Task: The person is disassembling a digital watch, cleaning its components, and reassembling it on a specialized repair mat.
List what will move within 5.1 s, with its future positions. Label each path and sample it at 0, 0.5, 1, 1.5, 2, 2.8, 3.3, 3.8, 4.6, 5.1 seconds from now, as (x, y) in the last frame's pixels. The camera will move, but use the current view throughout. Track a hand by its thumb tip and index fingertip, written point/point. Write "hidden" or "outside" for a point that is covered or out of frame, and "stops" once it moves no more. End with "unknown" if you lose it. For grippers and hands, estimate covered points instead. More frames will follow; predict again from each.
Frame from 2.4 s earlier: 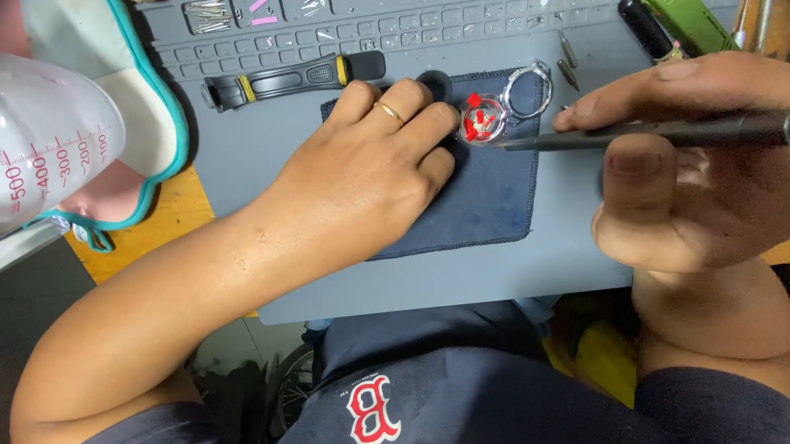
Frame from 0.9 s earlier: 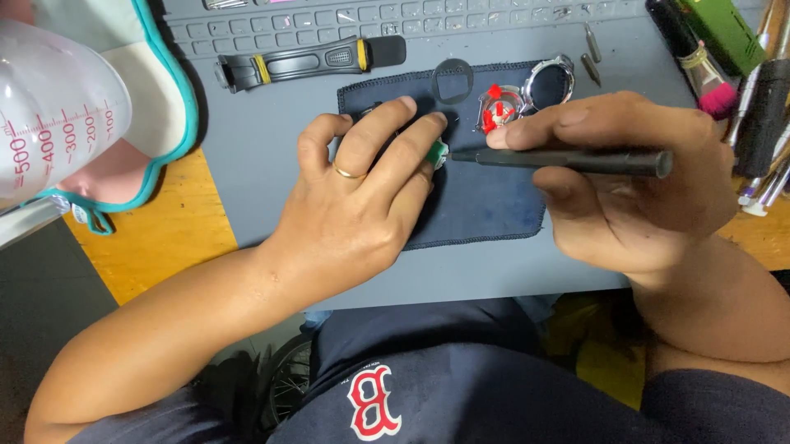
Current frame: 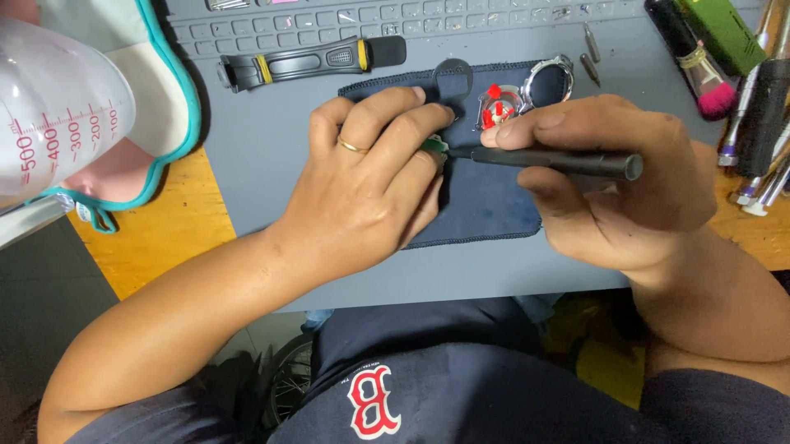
black pen-style screwdriver: (546, 158) (693, 91) (605, 122) (498, 179) stops
metal tweezers: hidden hidden hidden (636, 121) (627, 112) (574, 162) (521, 143) (524, 153) (582, 21) (543, 84)
right hand: (521, 149)/(556, 123) (726, 87)/(763, 27) (551, 145)/(572, 82) (575, 119)/(590, 120) (614, 134)/(629, 127) (551, 178)/(574, 184) (498, 143)/(531, 142) (504, 152)/(523, 172) (564, 18)/(615, 16) (518, 73)/(557, 75)

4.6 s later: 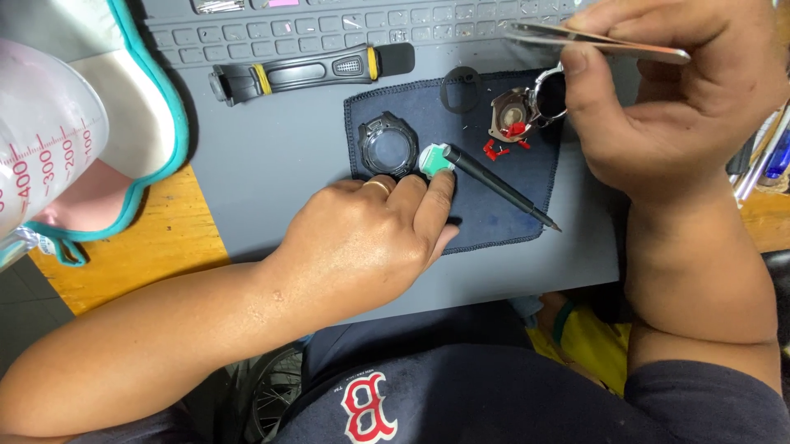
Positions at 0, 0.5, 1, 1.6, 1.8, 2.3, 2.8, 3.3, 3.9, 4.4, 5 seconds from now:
metal tweezers: (595, 41) (556, 102) (596, 32) (545, 146) (529, 146) (524, 149) (613, 19) (667, 59) (577, 150) (600, 136) (547, 168)
small red watch button: (525, 144) (525, 144) (525, 144) (525, 144) (525, 144) (525, 144) (525, 144) (525, 144) (529, 149) (524, 130) (514, 104)
right hand: (574, 37)/(630, 38) (530, 91)/(571, 93) (580, 27)/(628, 32) (519, 151)/(554, 141) (502, 148)/(539, 150) (497, 149)/(528, 152) (595, 13)/(632, 28) (632, 54)/(688, 41) (549, 143)/(567, 137) (562, 121)/(585, 119) (526, 165)/(525, 160)

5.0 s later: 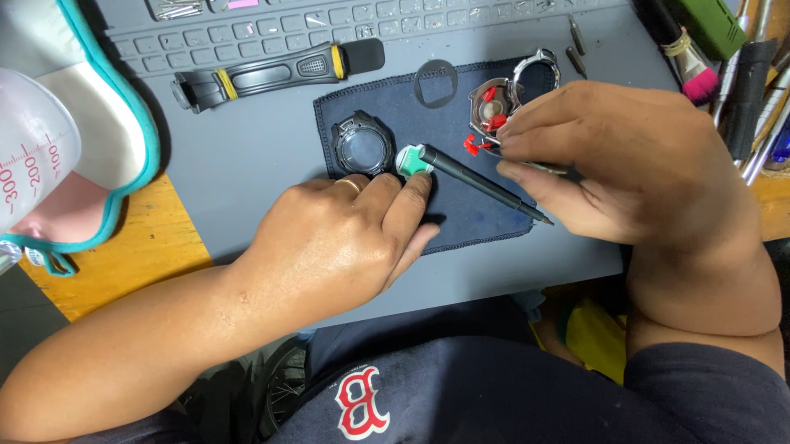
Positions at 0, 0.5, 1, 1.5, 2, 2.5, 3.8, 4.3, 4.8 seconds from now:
black pen-style screwdriver: (484, 184) (484, 184) (484, 184) (484, 184) (484, 184) (484, 184) (484, 184) (482, 184) (605, 130)
metal tweezers: (528, 158) (563, 118) (525, 160) (551, 131) (523, 162) (516, 151) (576, 107) (505, 197) hidden
small red watch button: (469, 141) (469, 141) (469, 141) (487, 113) hidden hidden hidden hidden hidden
small red watch button: (474, 149) (474, 149) (474, 149) (474, 149) (474, 149) (469, 144) (490, 111) hidden hidden
left hand: (434, 226)/(416, 175) (435, 223)/(417, 176) (433, 224)/(415, 174) (431, 225)/(416, 173) (433, 224)/(415, 174) (431, 225)/(413, 175) (430, 226)/(415, 175) (426, 236)/(398, 216) (404, 193)/(403, 158)
right hand: (506, 155)/(505, 151) (526, 114)/(546, 106) (492, 155)/(500, 157) (524, 132)/(524, 130) (497, 157)/(497, 161) (488, 144)/(499, 141) (551, 105)/(576, 89) (495, 209)/(537, 216) (612, 181)/(645, 203)

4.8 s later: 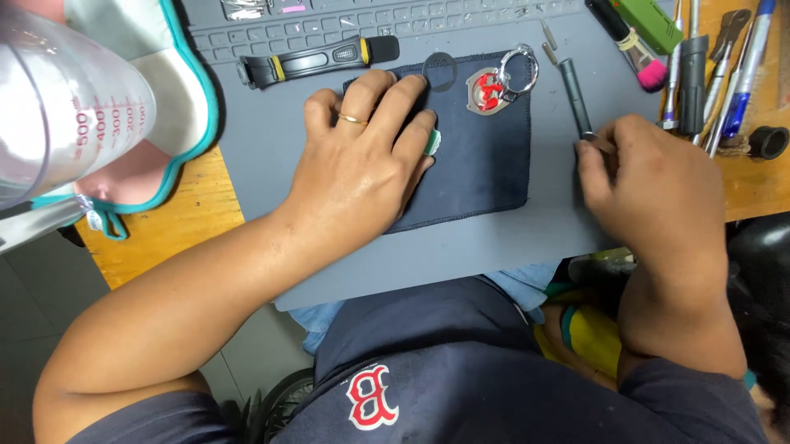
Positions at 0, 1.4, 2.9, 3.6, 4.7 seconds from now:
black pen-style screwdriver: (580, 113) (571, 85) stops
green and white watch module: (431, 142) (466, 144) (457, 157) (460, 173) (459, 153)
left hand: (421, 150)/(421, 115) (453, 133)/(456, 121) (449, 136)/(451, 148) (465, 160)/(469, 173) (458, 141)/(464, 154)
right hand: (589, 149)/(617, 165) (475, 128)/(486, 116) (470, 137)/(480, 145) (468, 171)/(521, 182) (479, 143)/(489, 154)

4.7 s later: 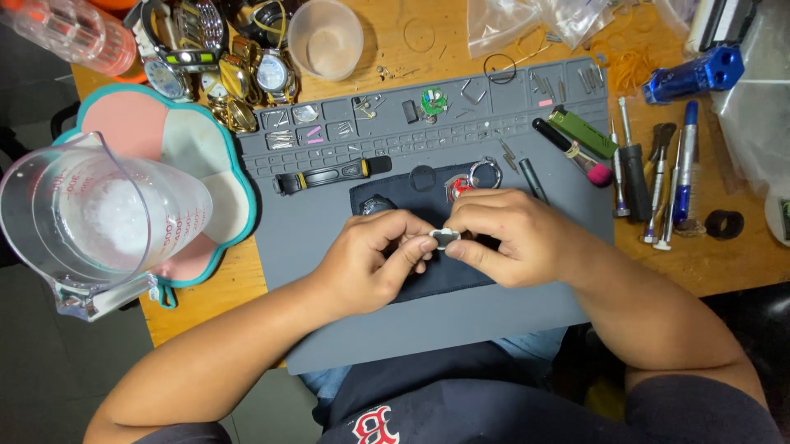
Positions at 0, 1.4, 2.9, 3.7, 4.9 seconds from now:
green and white watch module: (444, 238) (442, 228) (434, 222) stops
left hand: (431, 237)/(437, 246) (426, 233)/(439, 241) (426, 230)/(425, 226) (428, 233)/(428, 221) (402, 232)/(371, 190)
right hand: (446, 239)/(456, 246) (442, 239)/(433, 216) (442, 217)/(446, 218) (441, 228)/(443, 225) (687, 188)/(711, 138)

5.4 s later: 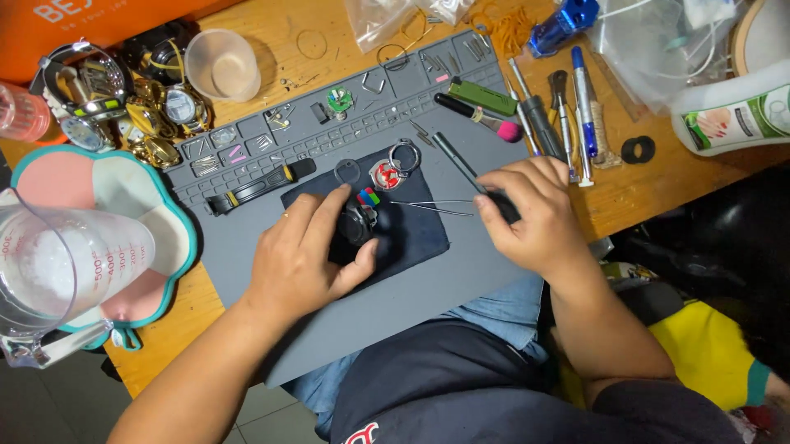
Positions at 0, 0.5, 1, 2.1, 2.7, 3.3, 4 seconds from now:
black watch case: (352, 227) (340, 231) (305, 197) (335, 217) (322, 201) (324, 193) (335, 196)
green lighter: (483, 97) (483, 97) (479, 98) (375, 189) (379, 166) (383, 183) (388, 178)
left hand: (372, 239)/(346, 193) (359, 242)/(357, 199) (267, 180)/(342, 188) (360, 237)/(329, 179) (344, 229)/(304, 166) (340, 225)/(302, 163) (352, 224)/(317, 169)
right hand: (479, 194)/(479, 181) (510, 141)/(507, 111) (490, 112)/(486, 83) (355, 206)/(377, 208) (378, 172)/(354, 165) (372, 182)/(376, 186) (372, 186)/(391, 176)

